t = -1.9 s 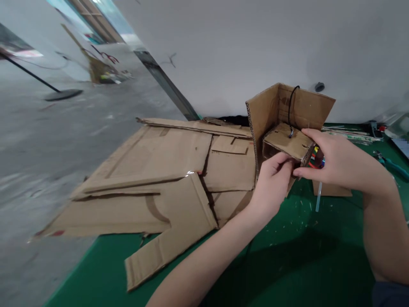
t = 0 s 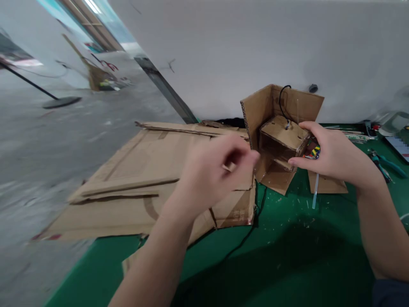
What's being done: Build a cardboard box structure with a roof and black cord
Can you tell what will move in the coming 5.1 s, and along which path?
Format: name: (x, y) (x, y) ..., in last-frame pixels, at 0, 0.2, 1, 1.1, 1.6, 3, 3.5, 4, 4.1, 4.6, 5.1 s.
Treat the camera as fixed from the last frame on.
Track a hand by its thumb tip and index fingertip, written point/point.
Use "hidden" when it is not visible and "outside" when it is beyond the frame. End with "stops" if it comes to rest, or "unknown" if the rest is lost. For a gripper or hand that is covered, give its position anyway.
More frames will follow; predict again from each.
tall folded cardboard frame: (275, 132) (275, 132) (277, 135) (276, 135) (283, 134) (285, 133) (285, 132) (285, 131) (284, 131) (289, 128) (288, 127)
small cardboard box with black cord: (284, 142) (285, 141) (283, 136) (283, 135) (286, 133) stops
left hand: (256, 158)/(251, 167) (230, 99)/(234, 74) (267, 105)/(275, 73) (268, 119)/(267, 77) (270, 136)/(274, 119) (270, 136)/(272, 109) (270, 136)/(272, 109) (269, 137)/(272, 109) (269, 137)/(273, 111) stops
right hand: (290, 162)/(295, 130) (291, 161)/(295, 129) (293, 152)/(297, 121) (293, 150)/(296, 121) (301, 143)/(301, 119) (299, 112)/(299, 119) (303, 108)/(302, 116) (304, 109)/(300, 108) (305, 112)/(305, 108) (278, 175)/(273, 177) (279, 172)/(272, 169)

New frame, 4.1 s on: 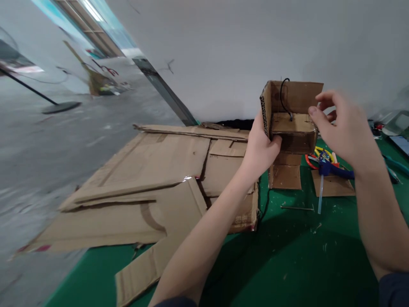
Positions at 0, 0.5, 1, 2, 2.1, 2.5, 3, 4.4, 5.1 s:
tall folded cardboard frame: (288, 132) (291, 129) (291, 129) (291, 127) stops
right hand: (314, 109)/(313, 106) (283, 177)/(277, 179) (283, 174)/(275, 172) (280, 171)/(276, 173) (280, 172)/(276, 173) (281, 173)/(275, 175) (281, 173)/(275, 175) (280, 179)/(278, 182) (281, 185)/(280, 187)

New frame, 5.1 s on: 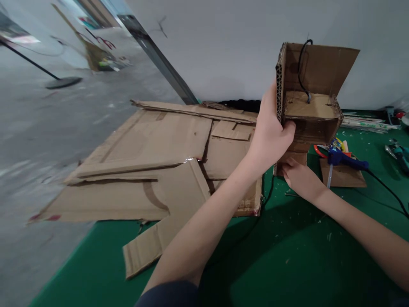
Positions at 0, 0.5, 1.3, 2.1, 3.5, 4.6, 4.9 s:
blue hot glue gun: (337, 157) (337, 157) (337, 157) (337, 157) (349, 177) (300, 183) (300, 183)
left hand: (291, 119)/(289, 83) (290, 120)/(290, 80) (290, 120)/(287, 77) (292, 122)/(286, 80) (291, 117)/(286, 73) (287, 120)/(284, 78) (290, 118)/(289, 76)
right hand: (285, 172)/(285, 174) (284, 172)/(281, 169) (286, 173)/(282, 171) (282, 174)/(283, 171) (356, 183)/(349, 171) (309, 185)/(307, 174) (310, 185)/(309, 175)

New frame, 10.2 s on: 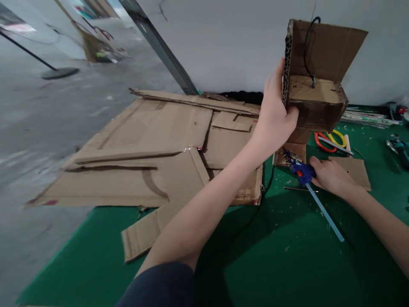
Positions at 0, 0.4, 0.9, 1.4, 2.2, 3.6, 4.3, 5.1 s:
blue hot glue gun: (303, 172) (303, 173) (302, 174) (301, 175) (291, 180) (292, 177) (291, 179) (311, 185)
right hand: (309, 174)/(310, 167) (308, 175)/(310, 168) (309, 176)/(309, 169) (309, 177)/(305, 166) (305, 181)/(303, 174) (307, 179)/(307, 174) (302, 183)/(302, 173) (323, 187)/(317, 172)

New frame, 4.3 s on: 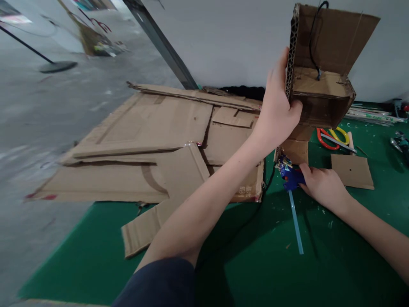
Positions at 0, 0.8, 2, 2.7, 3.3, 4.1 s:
blue hot glue gun: (292, 177) (313, 182) (323, 178) stops
left hand: (297, 99)/(299, 48) (297, 97)/(296, 43) (296, 100)/(303, 40) (295, 101)/(301, 42) (293, 102)/(302, 52) (295, 101)/(303, 47)
right hand: (304, 181)/(303, 171) (325, 184)/(318, 169) (331, 180)/(333, 174) stops

